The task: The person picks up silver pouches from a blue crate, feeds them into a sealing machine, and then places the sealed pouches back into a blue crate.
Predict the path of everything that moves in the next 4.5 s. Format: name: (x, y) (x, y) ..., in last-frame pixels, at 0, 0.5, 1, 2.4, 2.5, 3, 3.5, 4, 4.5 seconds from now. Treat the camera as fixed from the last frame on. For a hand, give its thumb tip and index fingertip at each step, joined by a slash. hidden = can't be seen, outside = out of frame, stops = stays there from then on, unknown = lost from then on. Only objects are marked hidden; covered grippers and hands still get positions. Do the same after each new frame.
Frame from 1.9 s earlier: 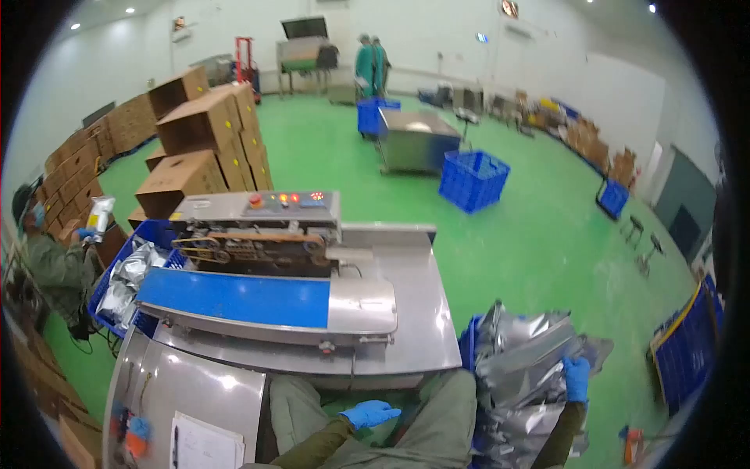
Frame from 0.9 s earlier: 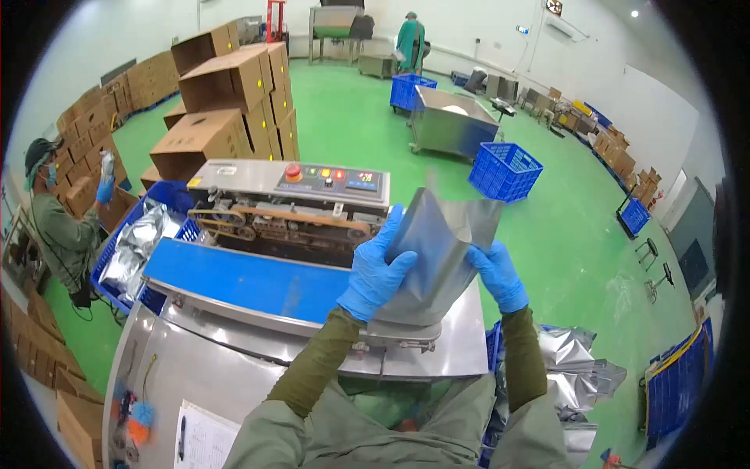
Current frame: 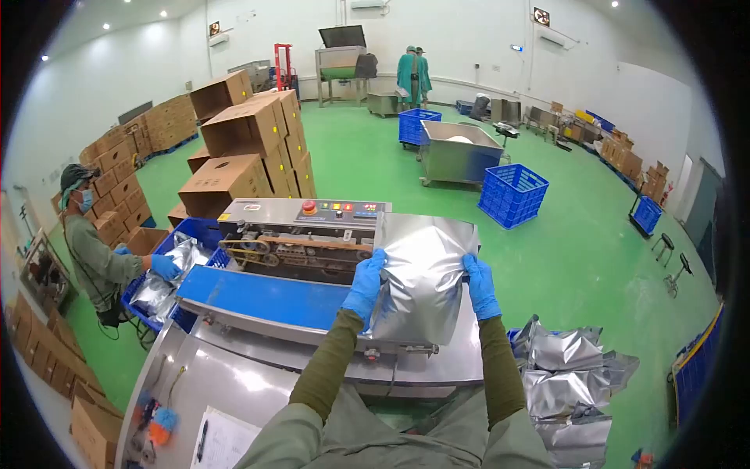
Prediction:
silver foil pouch: (422, 279) (403, 308) (353, 308) (187, 275) (187, 275) (187, 275) hidden hidden hidden
silver foil pouch: (560, 392) (560, 392) (560, 392) (609, 259) (560, 246) (450, 258) (448, 259) (437, 267) (401, 306)
left hand: (379, 251)/(387, 265) (370, 274)/(377, 284) (316, 264)/(316, 274) (478, 277)/(477, 253) (480, 254)/(477, 229) (415, 254)/(414, 242) (399, 253)/(399, 256) (394, 252)/(404, 262) (374, 279)/(379, 288)
right hand: (469, 259)/(460, 264) (446, 272)/(438, 284) (402, 278)/(392, 289) (641, 228)/(643, 235) (610, 214)/(609, 220) (488, 259)/(485, 257) (480, 267)/(479, 263) (482, 254)/(472, 262) (449, 275)/(442, 288)

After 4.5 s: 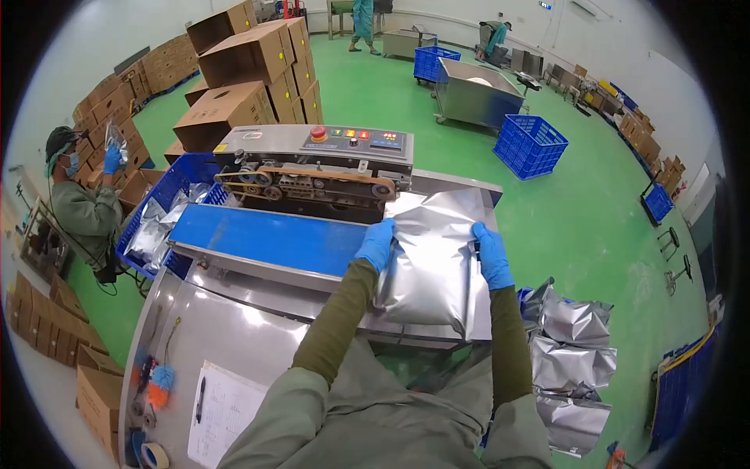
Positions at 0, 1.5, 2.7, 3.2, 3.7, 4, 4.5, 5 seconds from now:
silver foil pouch: (431, 260) (293, 258) hidden hidden hidden hidden hidden hidden
silver foil pouch: (572, 423) (605, 373) (478, 223) (465, 228) (462, 222) (449, 260) (403, 252) (331, 242)
left hand: (392, 220)/(397, 230) (434, 266)/(435, 244) (419, 198)/(416, 191) (413, 182)/(412, 204) (412, 176)/(422, 187) (410, 224)/(413, 216) (351, 206)/(349, 203) (309, 217)/(300, 199)
right hand: (478, 225)/(468, 238) (602, 385)/(607, 388) (511, 225)/(518, 232) (510, 210)/(503, 208) (510, 201)/(495, 213) (499, 215)/(489, 230) (453, 222)/(440, 229) (595, 353)/(590, 358)

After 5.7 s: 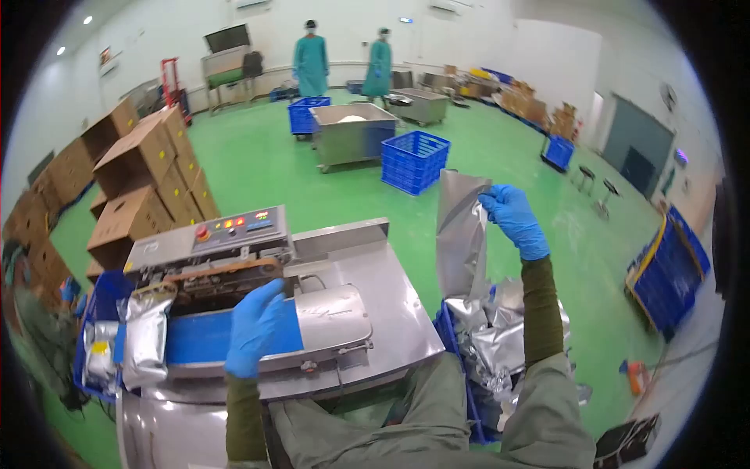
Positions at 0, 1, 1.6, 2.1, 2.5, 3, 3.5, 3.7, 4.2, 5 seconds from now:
silver foil pouch: (462, 238) (319, 272) (329, 299) (307, 315) (258, 327) (220, 333) (92, 348) stops
silver foil pouch: hidden (516, 296) (516, 296) (516, 296) (516, 296) (527, 295) (523, 236) (463, 228) (337, 261) (331, 271)
left hand: (281, 299)/(278, 283) (291, 263)/(296, 272) (292, 273)/(301, 281) (258, 287)/(273, 294) (221, 296)/(222, 293) (217, 300)/(210, 286) (276, 291)/(276, 278) (341, 261)/(341, 245) (292, 254)/(292, 250) (282, 250)/(298, 252)
right hand: (482, 199)/(488, 209) (364, 253)/(362, 260) (373, 251)/(371, 268) (337, 268)/(336, 282) (353, 290)/(352, 299) (528, 295)/(534, 304) (543, 188)/(543, 199) (507, 151)/(505, 170) (398, 230)/(395, 239) (378, 233)/(368, 246)

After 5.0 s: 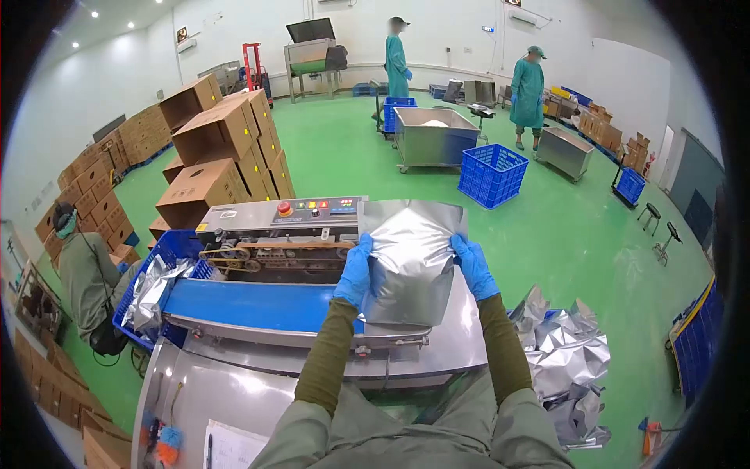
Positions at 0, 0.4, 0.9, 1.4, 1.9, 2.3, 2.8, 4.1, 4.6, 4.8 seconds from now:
silver foil pouch: (410, 261) (400, 308) (340, 313) (281, 310) (246, 308) (182, 301) (182, 301) hidden hidden hidden
silver foil pouch: (570, 358) (570, 358) (570, 358) (570, 358) (566, 334) (494, 274) (406, 263) (373, 301) (322, 307) (310, 308)
left hand: (366, 236)/(380, 241) (364, 272)/(370, 286) (296, 277)/(294, 267) (233, 272)/(231, 275) (291, 271)/(301, 270) (460, 322)/(452, 277) (362, 246)/(365, 260) (339, 260)/(344, 273) (298, 292)/(288, 276) (295, 283)/(283, 264)
right hand: (458, 235)/(447, 245) (438, 266)/(432, 278) (444, 282)/(438, 288) (620, 356)/(623, 362) (604, 316)/(603, 323) (550, 214)/(547, 213) (448, 261)/(445, 261) (412, 264)/(408, 278) (543, 398)/(543, 399) (584, 433)/(591, 433)

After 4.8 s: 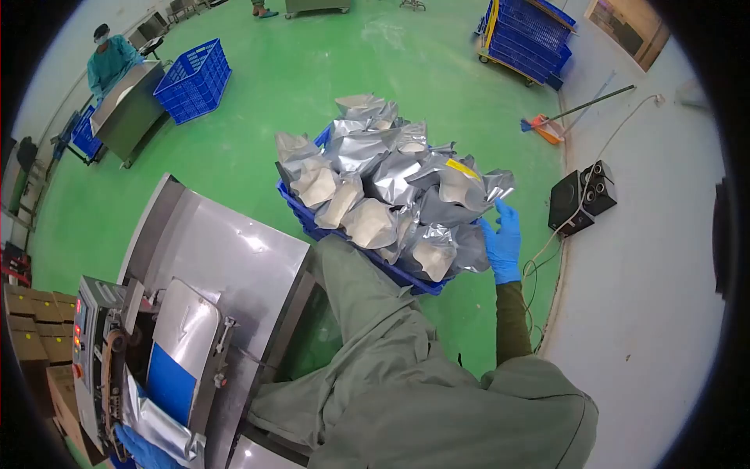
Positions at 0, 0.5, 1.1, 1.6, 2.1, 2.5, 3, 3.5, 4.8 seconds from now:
silver foil pouch: (158, 424) outside outside hidden hidden hidden hidden hidden hidden
silver foil pouch: (455, 193) (323, 102) (109, 325) (110, 342) (160, 339) (158, 375) (159, 425) (159, 425) hidden
silver foil pouch: hidden hidden hidden hidden hidden hidden (458, 206) (456, 207) (73, 434)
left hand: (134, 425)/(118, 422) (137, 335)/(121, 311) (96, 354)/(92, 347) (91, 356)/(108, 351) (132, 336)/(142, 331) (122, 373)/(134, 371) (228, 300)/(195, 277) (175, 371)/(158, 362) (109, 381)/(98, 377)
right hand: (484, 216)/(492, 208) (383, 60)/(377, 49) (127, 260)/(124, 257) (121, 266)/(123, 260) (148, 256)/(165, 268) (141, 305)/(152, 306) (234, 271)/(200, 280) (482, 210)/(487, 218) (123, 270)/(140, 265)

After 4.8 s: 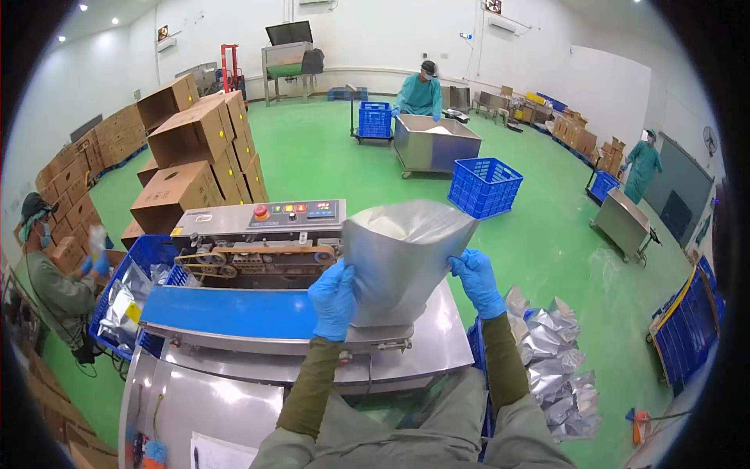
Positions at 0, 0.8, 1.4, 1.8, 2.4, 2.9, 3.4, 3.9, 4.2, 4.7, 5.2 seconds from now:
silver foil pouch: (398, 260) (393, 271) (352, 307) (321, 314) (270, 305) (171, 308) (171, 308) hidden hidden hidden hidden
silver foil pouch: (551, 378) (551, 378) (551, 378) (551, 378) (558, 346) (479, 260) (408, 285) (384, 264) (387, 267) (383, 271) (364, 308)
left hand: (357, 271)/(351, 258) (345, 244)/(360, 249) (309, 268)/(320, 282) (291, 296)/(272, 276) (307, 304)/(299, 287) (431, 258)/(431, 237) (383, 278)/(374, 282) (337, 249)/(332, 265) (348, 254)/(343, 262) (339, 252)/(352, 256) (326, 274)/(334, 285)
right hand: (449, 260)/(456, 270) (435, 244)/(426, 256) (385, 268)/(382, 280) (494, 343)/(489, 345) (568, 336)/(572, 340) (532, 229)/(529, 242) (441, 279)/(442, 280) (432, 246)/(430, 244) (433, 260)/(428, 253) (430, 252)/(423, 266) (401, 267)/(398, 285)

